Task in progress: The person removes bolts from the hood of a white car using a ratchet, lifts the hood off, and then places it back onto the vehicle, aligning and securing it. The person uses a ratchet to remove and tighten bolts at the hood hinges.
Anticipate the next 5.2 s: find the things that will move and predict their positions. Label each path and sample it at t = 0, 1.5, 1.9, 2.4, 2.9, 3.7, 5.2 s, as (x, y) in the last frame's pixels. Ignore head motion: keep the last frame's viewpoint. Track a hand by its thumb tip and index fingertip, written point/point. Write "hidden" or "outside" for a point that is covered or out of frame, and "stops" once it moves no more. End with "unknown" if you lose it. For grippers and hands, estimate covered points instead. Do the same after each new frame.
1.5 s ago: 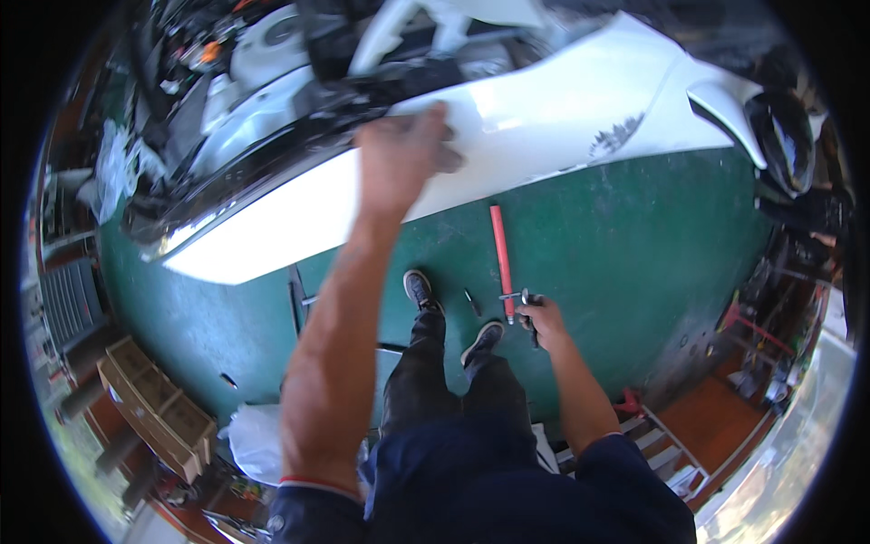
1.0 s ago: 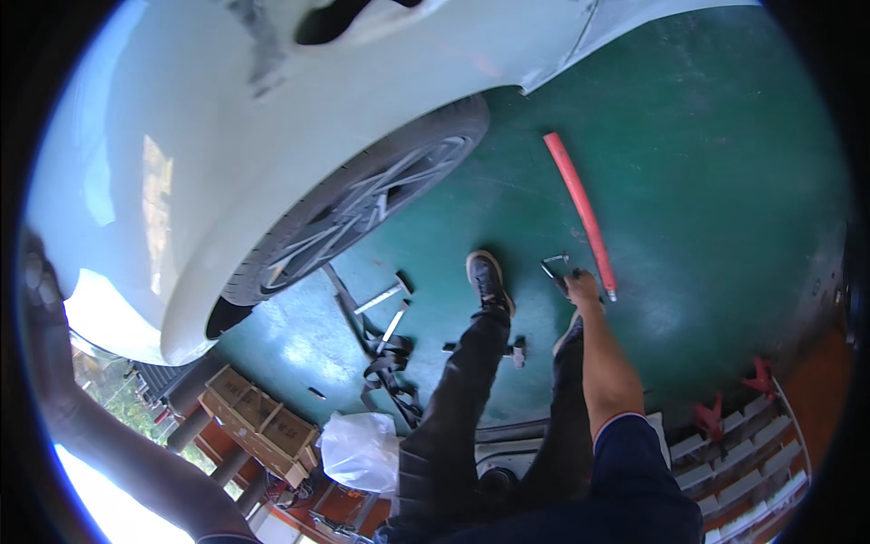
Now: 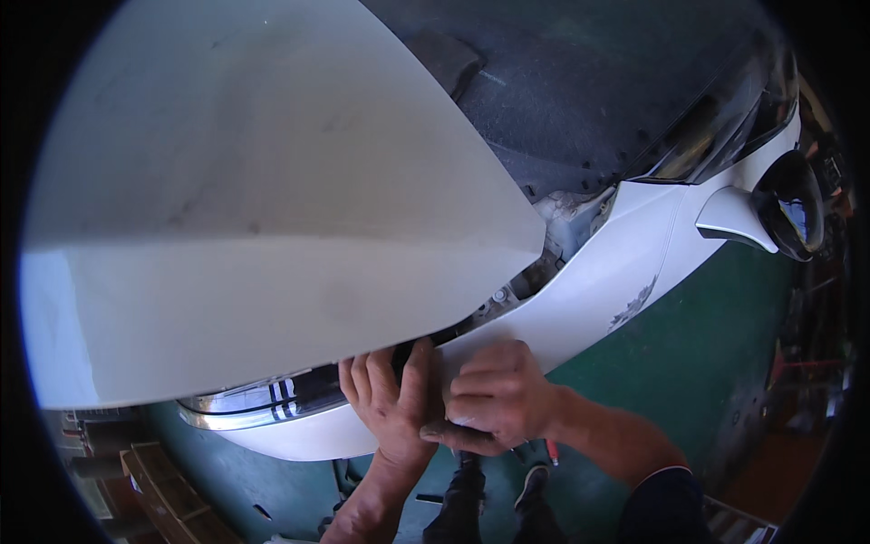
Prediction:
left hand: (430, 363)/(422, 341) (493, 422)/(442, 386) (496, 416)/(451, 385) (500, 410)/(454, 380) (500, 407)/(453, 377) (505, 405)/(459, 378) (501, 409)/(484, 378)
right hand: (435, 429)/(475, 414) (444, 431)/(462, 408) (449, 472)/(454, 459) (446, 428)/(466, 411) (431, 433)/(437, 411) (437, 411)/(451, 400) (478, 425)/(501, 406)

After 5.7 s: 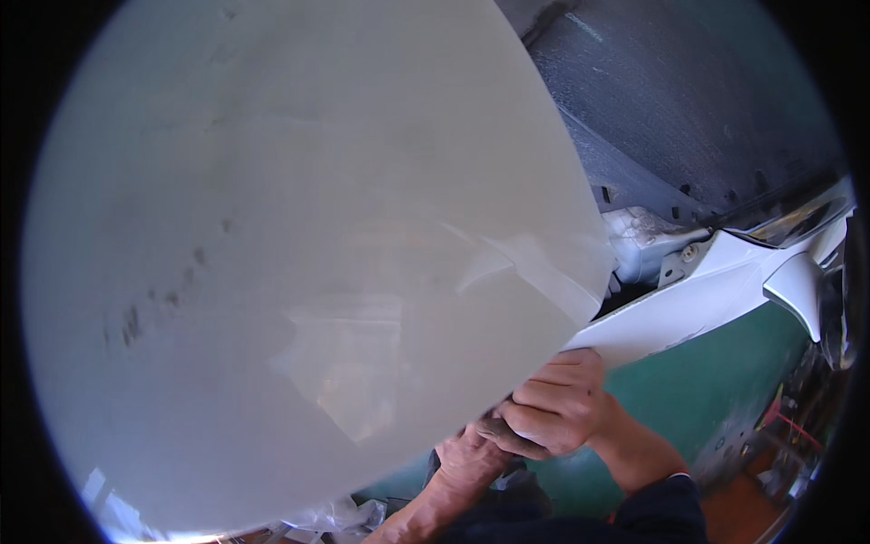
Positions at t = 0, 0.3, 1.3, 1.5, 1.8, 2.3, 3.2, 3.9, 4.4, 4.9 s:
ratchet wrench with dark green handle and socket: hidden hidden (523, 399) (523, 399) (519, 396) (528, 413) (593, 468) (592, 275) (586, 276) (604, 276)
left hand: (511, 409)/(494, 374) (512, 405)/(480, 368) (488, 378)/(443, 343) (468, 362)/(436, 328) unknown
right hand: (494, 414)/(527, 413) (506, 415)/(528, 414) (560, 423)/(565, 425) (541, 431)/(546, 430) (515, 409)/(521, 404) (519, 420)/(528, 411) (593, 474)/(590, 449) (587, 312)/(592, 261) (574, 321)/(596, 284) (586, 318)/(605, 290)

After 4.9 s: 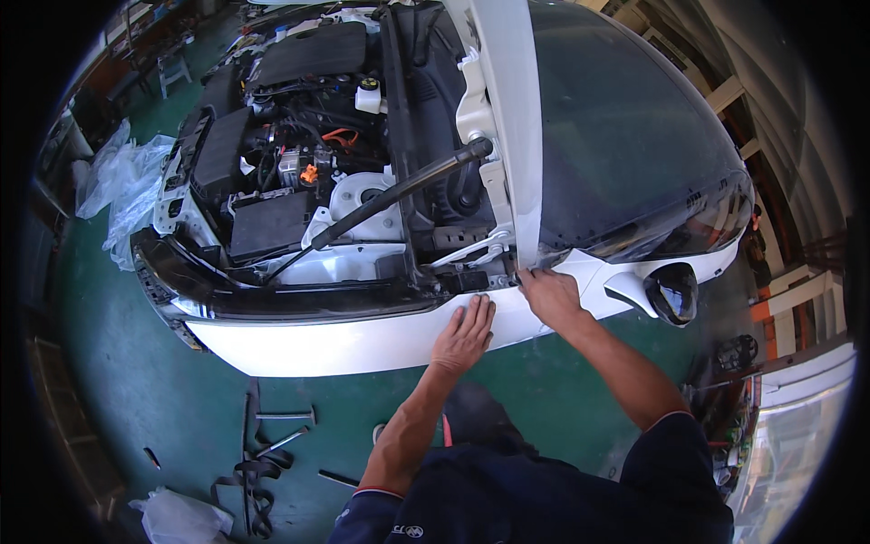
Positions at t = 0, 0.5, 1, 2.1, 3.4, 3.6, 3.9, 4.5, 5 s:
ratchet wrench with dark green handle and socket: (525, 277) (518, 270) (501, 296) (523, 280) (520, 304) (518, 291) (528, 295) (527, 296) (519, 288)
left hand: (489, 333)/(490, 304) (489, 333)/(492, 304) (490, 333)/(491, 304) (489, 333)/(492, 305) (487, 337)/(489, 310) (485, 337)/(487, 310) (484, 337)/(486, 311) (481, 339)/(486, 312) (471, 337)/(481, 311)
right hand: (521, 289)/(528, 278) (522, 287)/(518, 262) (504, 268)/(506, 279) (511, 288)/(510, 277) (510, 282)/(512, 296) stops

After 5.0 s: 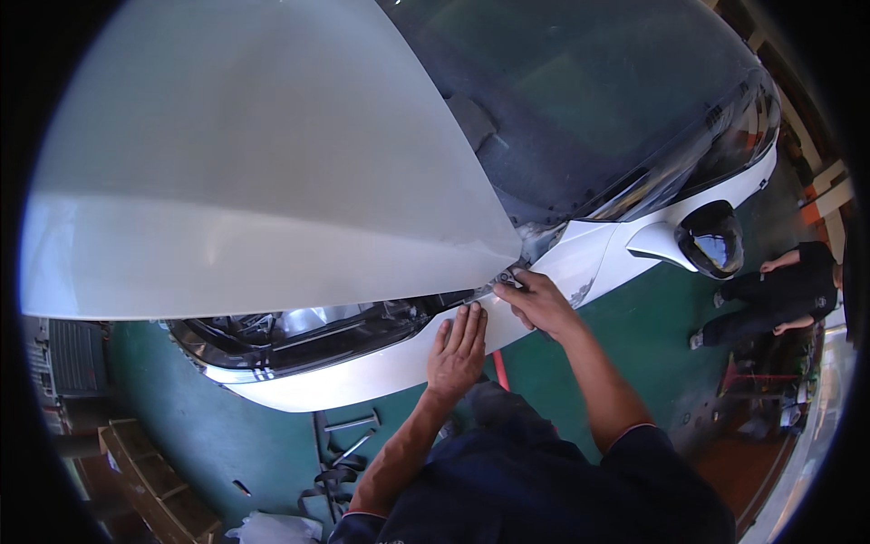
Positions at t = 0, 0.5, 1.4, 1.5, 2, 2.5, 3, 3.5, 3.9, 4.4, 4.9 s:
ratchet wrench with dark green handle and socket: (514, 283) (536, 316) (529, 331) (533, 338) (481, 322) (483, 324) (477, 332) (486, 319) (493, 385) (525, 421) (535, 398)
left hand: (477, 342)/(481, 313) (426, 306)/(429, 291) (421, 310)/(425, 301) (402, 313)/(405, 304) (383, 304)/(375, 291) (385, 305)/(375, 293) (386, 300)/(371, 291) (376, 291)/(370, 292) (391, 218)/(388, 208) (404, 220)/(400, 211) (394, 256)/(390, 243)
right hand: (498, 288)/(503, 295) (527, 328)/(514, 300) (521, 342)/(509, 323) (518, 342)/(508, 331) (473, 307)/(476, 303) (475, 308)/(476, 303) (476, 312)/(477, 305) (486, 303)/(470, 277) (495, 367)/(491, 348) (532, 408)/(529, 393) (535, 387)/(531, 374)

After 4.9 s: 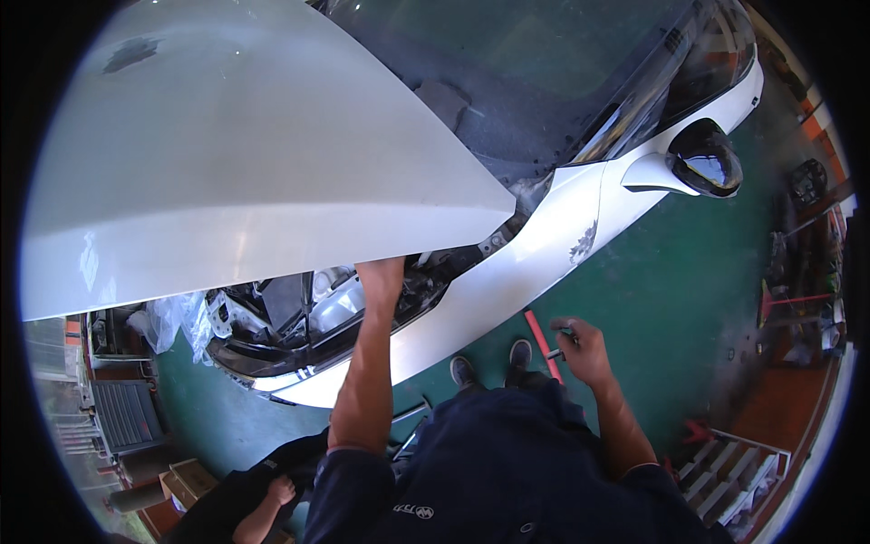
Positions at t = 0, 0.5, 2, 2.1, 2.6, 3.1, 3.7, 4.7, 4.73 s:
ratchet wrench with dark green handle and socket: (563, 347) (546, 332) stops
left hand: (404, 240)/(397, 229) (455, 269)/(448, 258) (454, 266)/(450, 257) (456, 268)/(447, 257) (456, 264)/(446, 257) (458, 263)/(446, 258) (457, 266)/(453, 258) stops
right hand: (560, 336)/(555, 324) (540, 329)/(532, 319) stops

